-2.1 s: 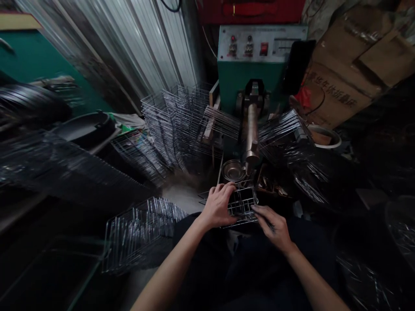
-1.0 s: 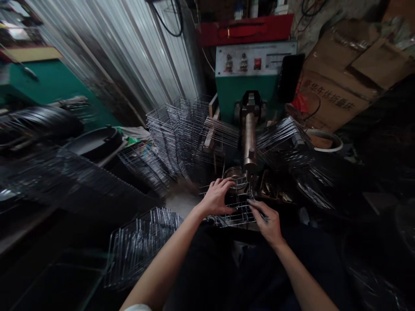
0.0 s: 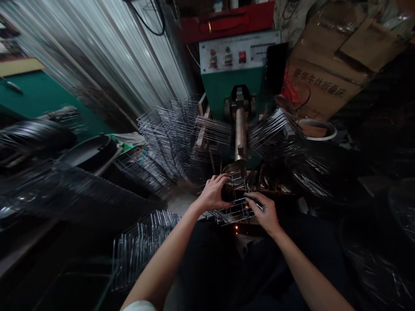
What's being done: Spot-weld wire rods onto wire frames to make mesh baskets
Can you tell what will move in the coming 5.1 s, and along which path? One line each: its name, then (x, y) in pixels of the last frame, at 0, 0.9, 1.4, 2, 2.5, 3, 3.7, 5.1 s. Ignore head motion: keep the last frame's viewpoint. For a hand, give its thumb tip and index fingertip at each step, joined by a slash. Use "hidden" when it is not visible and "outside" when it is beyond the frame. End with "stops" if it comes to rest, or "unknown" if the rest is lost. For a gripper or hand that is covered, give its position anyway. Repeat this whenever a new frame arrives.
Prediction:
small wire mesh basket: (231, 200) (231, 190) (232, 190) (233, 185) (233, 178) (232, 182) (230, 183) (267, 199)
bunch of short wire rods: (256, 204) (254, 192) (254, 191) (255, 182) (254, 178) (255, 179) (287, 201) (254, 212)
left hand: (230, 205)/(232, 182) (229, 194)/(233, 173) (228, 192)/(233, 172) (230, 187)/(233, 166) (228, 183)/(232, 162) (228, 184)/(233, 163) (213, 202)/(199, 176) (253, 218)/(242, 185)
right hand: (248, 199)/(244, 197) (247, 189)/(244, 188) (245, 188)/(242, 188) (247, 183)/(250, 179) (248, 179)/(249, 176) (247, 178)/(250, 177) (281, 205)/(285, 203) (258, 215)/(247, 211)

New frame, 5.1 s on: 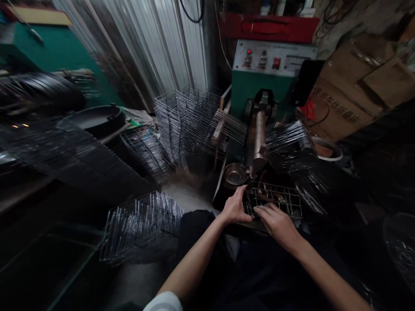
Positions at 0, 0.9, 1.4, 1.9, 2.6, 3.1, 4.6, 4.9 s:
small wire mesh basket: (272, 203) (270, 194) (266, 193) (261, 188) (254, 181) (249, 182) (270, 204) (269, 197)
bunch of short wire rods: (258, 213) (258, 200) (260, 196) (261, 191) (262, 181) (278, 191) (257, 214) (258, 204)
left hand: (253, 218)/(248, 185) (252, 207)/(247, 176) (251, 204)/(245, 174) (248, 197)/(243, 170) (245, 187)/(244, 161) (233, 201)/(221, 178) (253, 216)/(249, 195) (254, 208)/(249, 188)
right hand: (262, 216)/(251, 210) (259, 201)/(250, 198) (258, 195)/(251, 192) (256, 187)/(253, 184) (256, 179)/(256, 181) (275, 191)/(274, 190) (260, 216)/(250, 209) (260, 206)/(250, 201)

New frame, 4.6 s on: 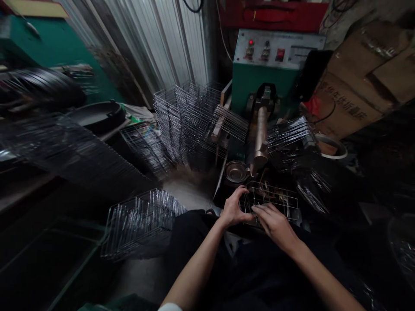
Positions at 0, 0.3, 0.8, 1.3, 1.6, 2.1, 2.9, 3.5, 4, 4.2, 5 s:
small wire mesh basket: (270, 204) (270, 197) (270, 194) (266, 189) (262, 190) (254, 181) (256, 181) (235, 191) (259, 208) (269, 205) (271, 194)
bunch of short wire rods: (257, 214) (259, 204) (259, 200) (261, 192) (263, 192) (263, 180) (285, 193) (264, 215) (248, 213) (255, 209) (257, 199)
left hand: (253, 216)/(249, 194) (254, 207)/(249, 187) (255, 202)/(250, 183) unknown
right hand: (260, 216)/(250, 209) (260, 206)/(251, 201) (260, 200)/(250, 196) (257, 189)/(254, 190) (258, 186)/(256, 187) (259, 178)/(259, 181) (281, 198)/(284, 196) (269, 216)/(258, 210) (251, 213)/(246, 210) (257, 215)/(248, 207) (261, 202)/(251, 197)

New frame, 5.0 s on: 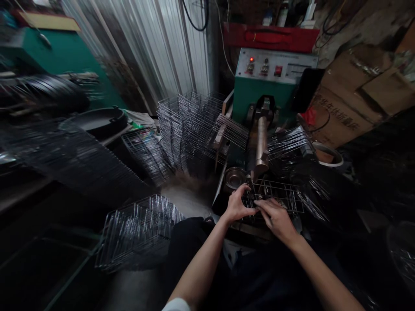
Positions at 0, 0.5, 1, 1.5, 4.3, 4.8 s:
small wire mesh basket: (272, 200) (272, 199) (264, 194) (258, 189) hidden hidden
bunch of short wire rods: (259, 205) (258, 203) (259, 192) (262, 186) hidden hidden
right hand: (262, 208)/(253, 203) (262, 206)/(252, 202) (259, 193)/(255, 192) (260, 184)/(259, 187) (339, 308)/(341, 304) (354, 306)/(353, 307)

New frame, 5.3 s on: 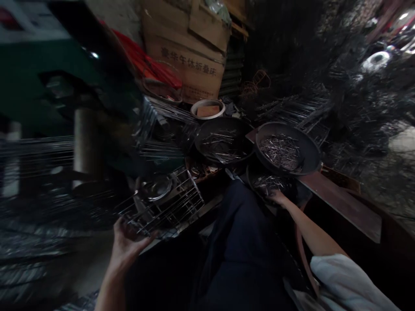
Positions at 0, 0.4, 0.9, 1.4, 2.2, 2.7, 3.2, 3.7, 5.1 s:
small wire mesh basket: (162, 207) (170, 206) (155, 217) (148, 214) (139, 210) (136, 200) (135, 196) (150, 190) (146, 212)
bunch of short wire rods: (269, 192) (216, 181) (162, 215) (153, 215) (147, 206) (147, 190) (145, 187) (164, 196) (155, 211)
left hand: (158, 227)/(133, 213) (157, 236)/(131, 217) (150, 249)/(121, 228) (144, 246)/(112, 227) (133, 237)/(106, 217) (128, 224)/(103, 207) (124, 218)/(104, 199) (139, 224)/(125, 203) (148, 227)/(115, 203)
right hand: (265, 194)/(270, 196) (212, 191)/(215, 189) (165, 221)/(157, 224) (158, 218)/(147, 221) (144, 209)/(148, 208) (143, 192)/(149, 189) (141, 188)/(148, 188) (154, 206)/(167, 198) (163, 213)/(149, 219)

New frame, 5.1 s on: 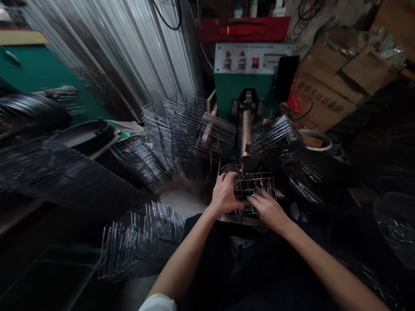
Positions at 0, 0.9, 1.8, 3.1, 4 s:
small wire mesh basket: (248, 194) (244, 183) (242, 177) (246, 197) (241, 185)
bunch of short wire rods: (252, 197) (252, 183) (286, 187) (252, 201) (250, 183)
left hand: (242, 204)/(239, 175) (240, 189)/(234, 164) (225, 195)/(212, 168) (241, 208)/(237, 171) (241, 187)/(234, 155)
right hand: (257, 203)/(245, 199) (250, 186)/(249, 187) (280, 186)/(281, 183) (255, 207)/(245, 202) (248, 183)/(252, 183)

